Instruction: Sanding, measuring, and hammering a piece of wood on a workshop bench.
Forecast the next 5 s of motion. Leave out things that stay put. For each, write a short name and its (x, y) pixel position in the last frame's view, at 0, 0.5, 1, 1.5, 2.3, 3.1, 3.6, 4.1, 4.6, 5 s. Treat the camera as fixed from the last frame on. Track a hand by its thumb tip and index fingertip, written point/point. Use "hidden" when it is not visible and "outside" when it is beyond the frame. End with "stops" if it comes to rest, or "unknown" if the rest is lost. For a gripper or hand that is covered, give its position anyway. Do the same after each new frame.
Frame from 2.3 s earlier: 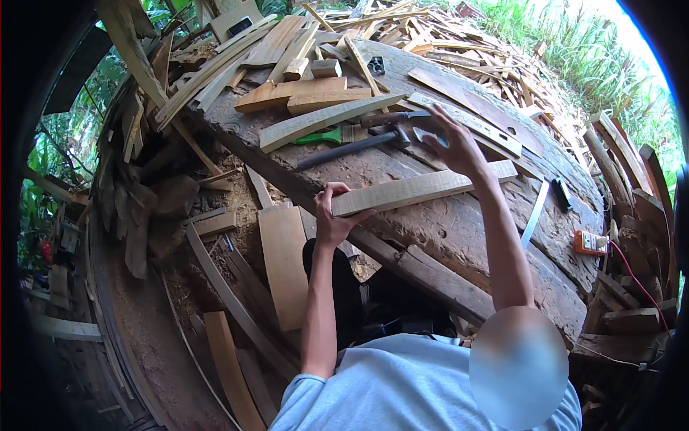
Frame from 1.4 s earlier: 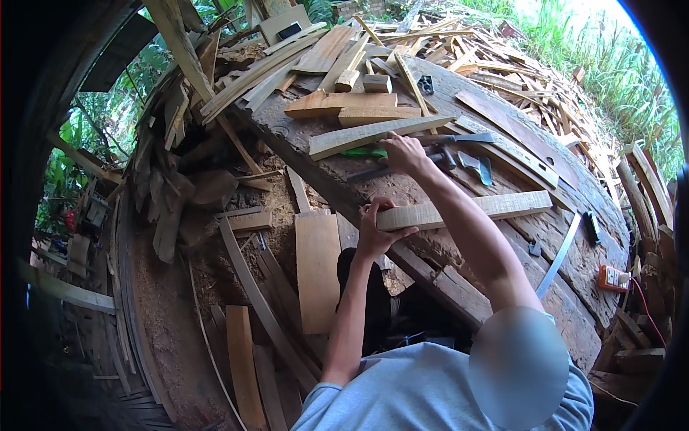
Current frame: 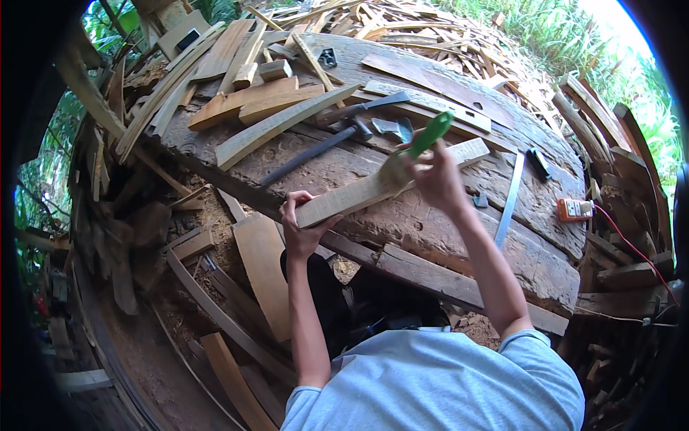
green-handled paintbrush: (415, 149) (388, 148) (450, 141) (319, 184) (331, 196) (388, 158) (421, 154) (369, 178) (464, 138) (333, 193)
right hand: (404, 162)/(409, 140) (404, 158)/(389, 141) (443, 146)/(438, 130) (329, 203)/(318, 174) (346, 199)/(327, 181) (398, 165)/(386, 149) (411, 167)/(405, 150) (371, 183)/(358, 164) (455, 150)/(450, 141) (338, 204)/(319, 185)

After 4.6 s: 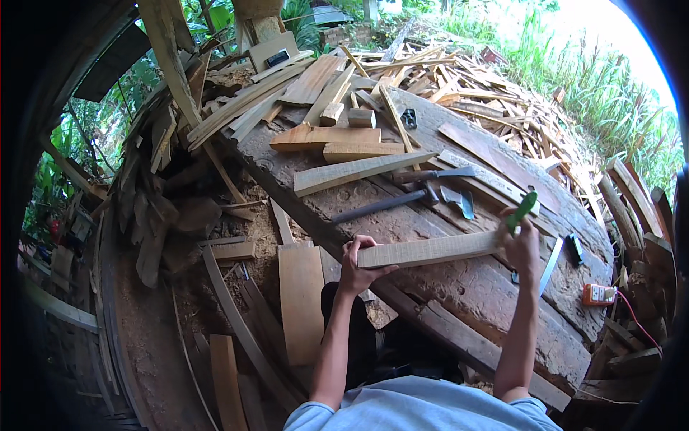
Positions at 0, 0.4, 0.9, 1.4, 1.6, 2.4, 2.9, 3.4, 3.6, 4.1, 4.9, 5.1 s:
green-handled paintbrush: (515, 219) (398, 245) (527, 222) (406, 243) (524, 223) (539, 222) (368, 255) (499, 227) (402, 257) (516, 222) (492, 216) (487, 213)
right hand: (506, 229)/(503, 219) (399, 256)/(388, 235) (523, 223)/(519, 211) (401, 259)/(392, 239) (510, 230)/(509, 215) (533, 231)/(530, 218) (370, 267)/(360, 249) (505, 230)/(499, 220) (413, 259)/(401, 247) (505, 224)/(504, 213) (481, 223)/(477, 212) (491, 225)/(486, 218)

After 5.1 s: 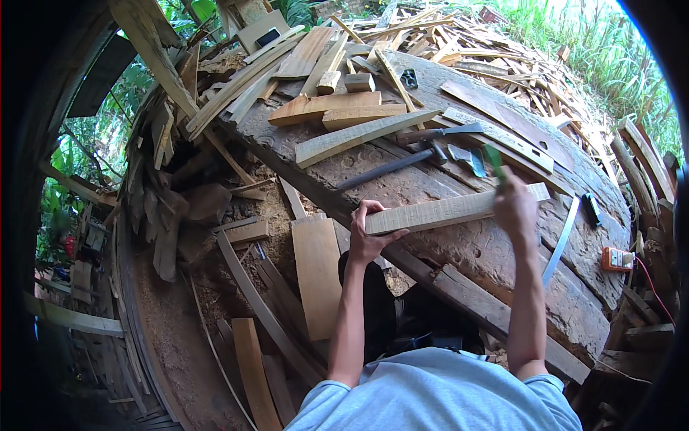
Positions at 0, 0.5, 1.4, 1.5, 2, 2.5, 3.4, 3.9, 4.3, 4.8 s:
pale rough-sawn wooden beam: (460, 208) (455, 210) (459, 210) (458, 209) (461, 209) (455, 209) (449, 211) (411, 210) (408, 210) (402, 208)
green-handled paintbrush: (498, 170) (481, 183) (497, 178) (541, 173) (390, 222) (543, 170) (364, 219) (444, 188) (381, 176) (499, 190)
left hand: (406, 231)/(382, 212) (406, 232)/(381, 212) (406, 232)/(382, 212) (407, 231)/(383, 211) (406, 233)/(383, 211) (409, 232)/(384, 210) (366, 211)/(365, 214) (458, 189)/(453, 189) (390, 172)/(394, 182) (502, 195)/(504, 174)
right hand: (504, 183)/(498, 176) (469, 200)/(463, 179) (487, 195)/(481, 172) (531, 178)/(527, 168) (400, 229)/(383, 211) (536, 177)/(533, 166) (514, 203)/(513, 174) (489, 229)/(498, 200) (485, 238)/(493, 210) (488, 232)/(493, 206)

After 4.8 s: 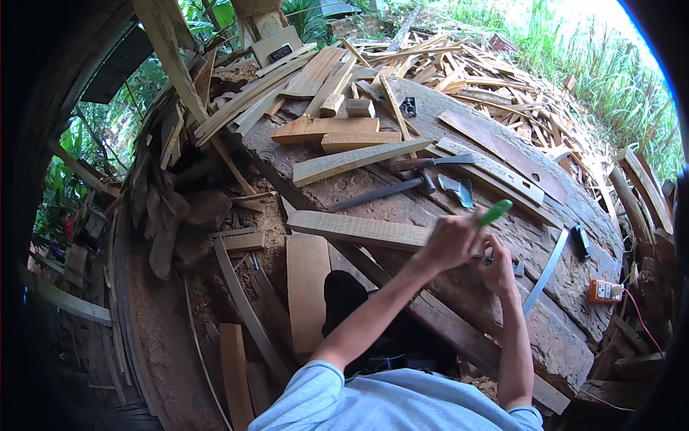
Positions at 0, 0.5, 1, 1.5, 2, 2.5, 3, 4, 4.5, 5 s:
green-handled paintbrush: (482, 221) (333, 197) (435, 201) (408, 199) (289, 188) (480, 216) (321, 204) (457, 218) (306, 192) (487, 224)
left hand: (485, 226)/(488, 205) (341, 193)/(348, 198) (439, 202)/(436, 205) (418, 202)/(423, 206) (297, 181)/(304, 195) (487, 219)/(485, 211) (324, 191)/(333, 206) (463, 222)/(461, 221) (317, 190)/(318, 195) (495, 224)/(492, 219)

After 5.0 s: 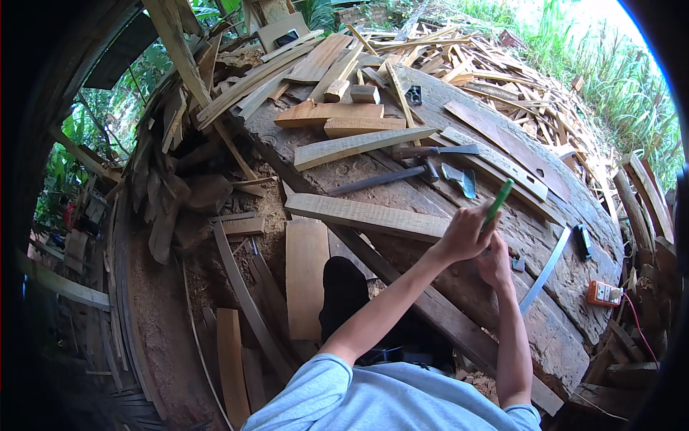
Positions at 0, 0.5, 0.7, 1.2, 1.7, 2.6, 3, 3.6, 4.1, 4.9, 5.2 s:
green-handled paintbrush: (490, 215) (291, 182) (332, 176) (475, 202) (287, 173) (288, 176) (488, 236) (305, 174) (480, 203) (430, 199) (449, 205)
left hand: (498, 216)/(495, 211) (301, 173)/(307, 184) (344, 176)/(346, 181) (481, 206)/(478, 212) (296, 167)/(300, 183) (301, 172)/(305, 181) (484, 238)/(484, 229) (318, 171)/(320, 181) (486, 199)/(483, 204) (436, 202)/(427, 202) (460, 207)/(463, 216)

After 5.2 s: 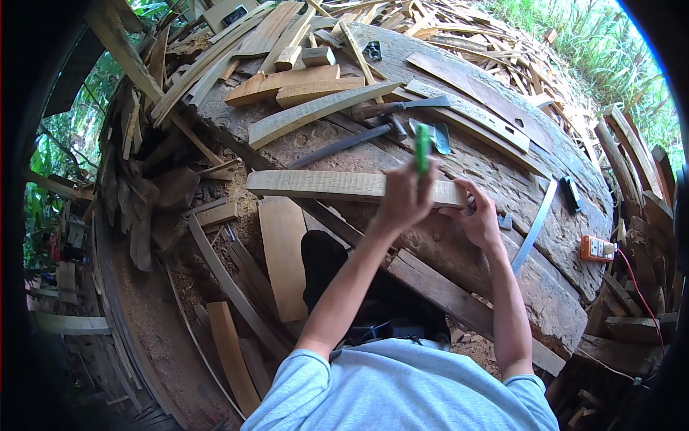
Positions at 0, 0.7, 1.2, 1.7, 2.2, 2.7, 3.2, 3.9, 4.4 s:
pale rough-sawn wooden beam: (358, 186) (360, 186) (357, 187) (364, 192) (397, 203) stops
green-handled paintbrush: (422, 164) (426, 159) (475, 158) stops
steel ruler: (537, 225) (537, 225) (537, 225) (537, 227) (545, 226) (547, 224) (490, 225) (487, 225) (476, 236)
left hand: (434, 166)/(439, 175) (434, 164)/(428, 163) (433, 189)/(417, 152) (369, 207)/(352, 180) (411, 218)/(391, 189) (409, 216)/(388, 189) (450, 246)/(445, 225) (467, 235)/(470, 215) (459, 240)/(453, 228)
right hand: (443, 212)/(456, 183) (439, 213)/(452, 181) (473, 192)/(508, 161) (535, 221)/(555, 211) (542, 220)/(554, 212) (544, 211)/(546, 217) (532, 195)/(539, 193) (508, 226)/(513, 203) (505, 231)/(512, 221)

